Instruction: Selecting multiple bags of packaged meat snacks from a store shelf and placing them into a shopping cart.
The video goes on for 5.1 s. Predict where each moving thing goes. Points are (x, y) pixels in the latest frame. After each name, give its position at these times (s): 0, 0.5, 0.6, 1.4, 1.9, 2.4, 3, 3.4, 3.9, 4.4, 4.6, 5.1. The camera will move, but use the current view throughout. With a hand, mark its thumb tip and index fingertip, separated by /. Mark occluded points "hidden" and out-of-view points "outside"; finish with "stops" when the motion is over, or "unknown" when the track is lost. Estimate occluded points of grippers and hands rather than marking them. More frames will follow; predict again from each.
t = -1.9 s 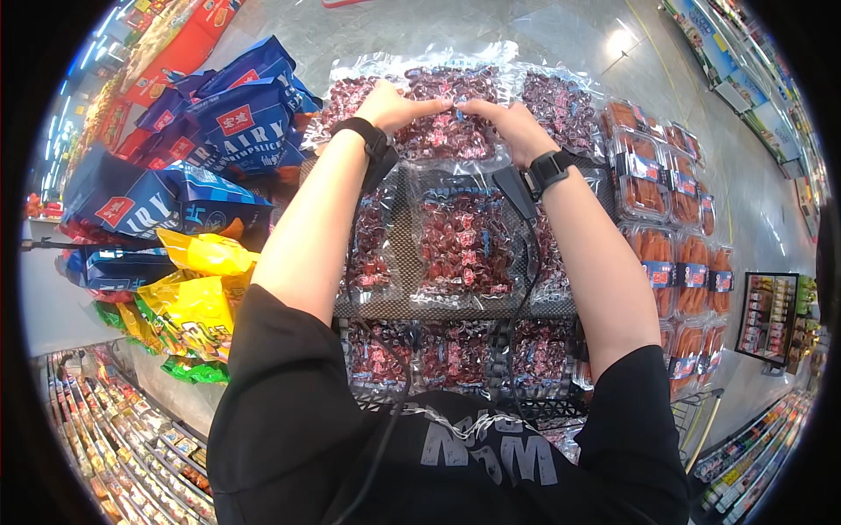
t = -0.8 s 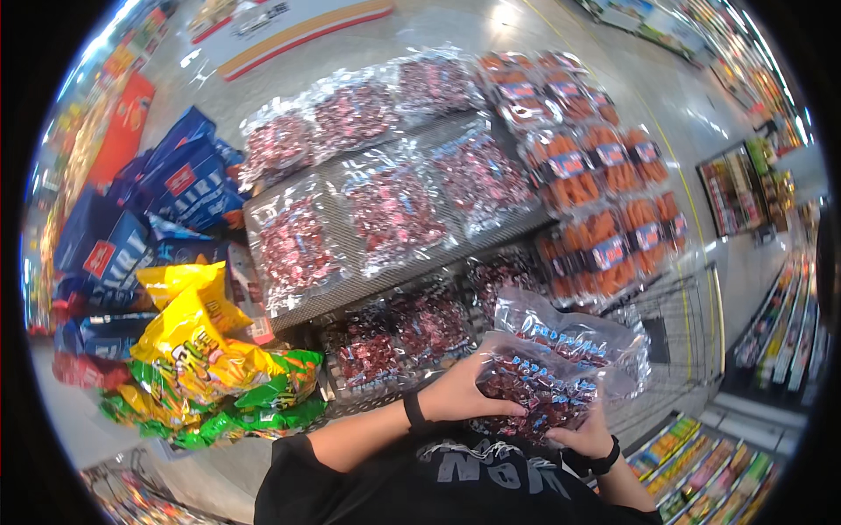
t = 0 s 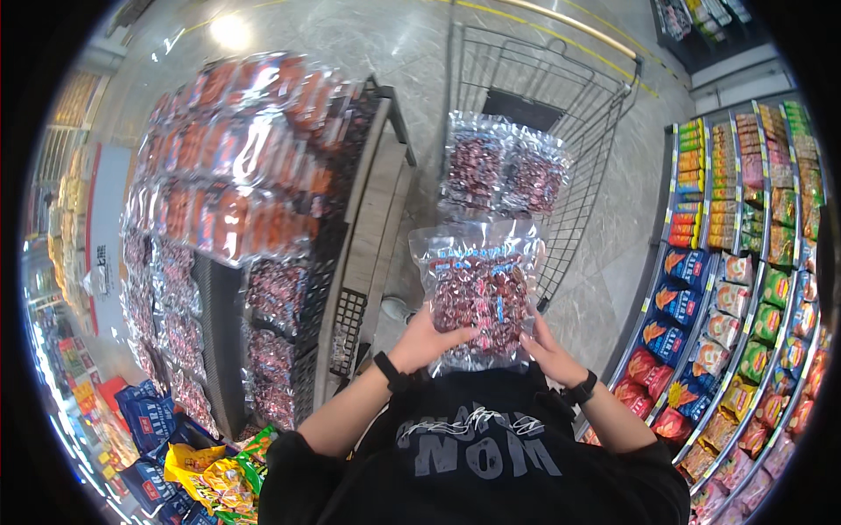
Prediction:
stack of clear meat snack bags: (480, 295) (534, 198) (537, 179) (544, 157) stops
stack of clear meat snack bags: (133, 254) (133, 254) (133, 254) (133, 254) (133, 254) (133, 254) (152, 228) (146, 238) (140, 239) (113, 248) (83, 237) (151, 272)
left hand: (476, 331)/(471, 297) (531, 218)/(511, 200) (529, 201)/(507, 177) (351, 305)/(342, 281) (184, 374)/(177, 360) (126, 296)/(124, 297) (147, 258)/(147, 256) (149, 267)/(154, 267) (152, 265)/(156, 265) (133, 282)/(134, 283) (120, 288)/(123, 282) (158, 406)/(130, 316)
right hand: (522, 335)/(525, 303) (557, 233)/(554, 228) (560, 212)/(561, 212) (534, 207)/(538, 193) (238, 285)/(231, 271) (126, 257)/(128, 233) (154, 220)/(165, 186) (144, 236)/(157, 214) (137, 242)/(147, 223) (106, 254)/(111, 232) (74, 242)/(77, 223) (190, 295)/(191, 208)

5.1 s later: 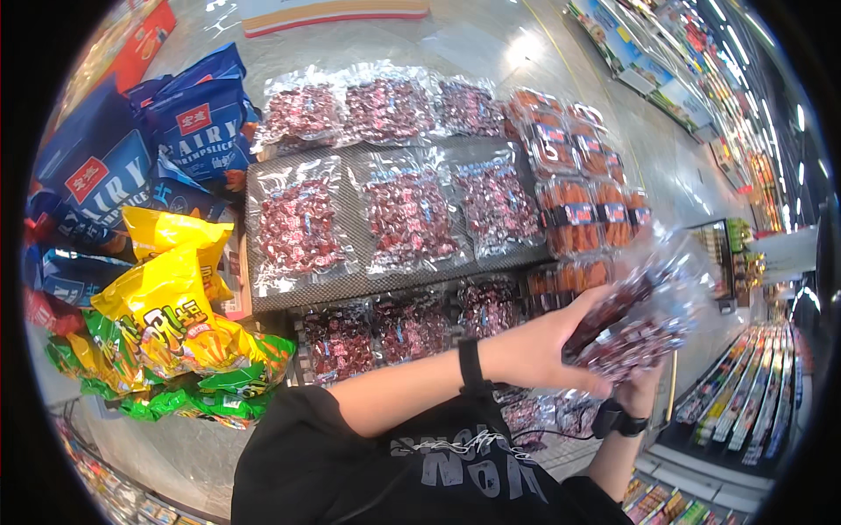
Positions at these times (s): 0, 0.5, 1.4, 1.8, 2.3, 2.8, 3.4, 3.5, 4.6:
stack of clear meat snack bags: (641, 318) (571, 426) (533, 430) (523, 401) (530, 409) stops
left hand: (604, 388)/(612, 280) (563, 444)/(566, 398) (533, 430)/(528, 413) (513, 410)/(516, 395) (548, 420)/(550, 409) (545, 340)/(552, 326) (400, 141)/(387, 120) (400, 136)/(388, 117) (407, 127)/(402, 113)
right hand: (637, 369)/(648, 326) (566, 450)/(579, 425) (530, 454)/(531, 440) (508, 427)/(519, 418) (533, 428)/(539, 420) (564, 386)/(569, 373) (449, 127)/(459, 116) (441, 129)/(454, 116) (405, 103)/(421, 113)

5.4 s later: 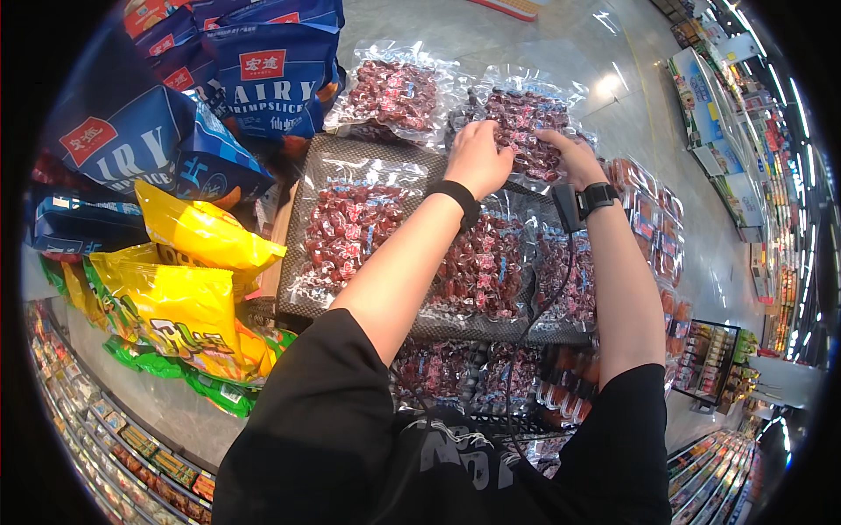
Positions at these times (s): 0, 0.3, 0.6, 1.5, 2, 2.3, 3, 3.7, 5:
clear bag of meat snacks: (523, 129) (539, 137) (618, 223) (509, 491) (497, 486) (492, 483) (489, 478) (551, 458) hidden
clear bag of meat snacks: (523, 136) (539, 146) (608, 230) (504, 494) (494, 488) (488, 485) stops
left hand: (510, 149)/(492, 123) (508, 145)/(473, 115) (574, 263)/(546, 186) (500, 492)/(496, 473) (487, 486)/(488, 469) (475, 479)/(484, 463) (469, 469)/(475, 455) (465, 458)/(469, 446) (469, 173)/(462, 151)
right hand: (539, 132)/(547, 144) (555, 143)/(573, 146) (627, 263)/(648, 224) (490, 504)/(503, 487) (483, 497)/(490, 484) (481, 489)/(486, 484) (480, 480)/(490, 488) (553, 457)/(552, 464) (622, 449)/(631, 436)

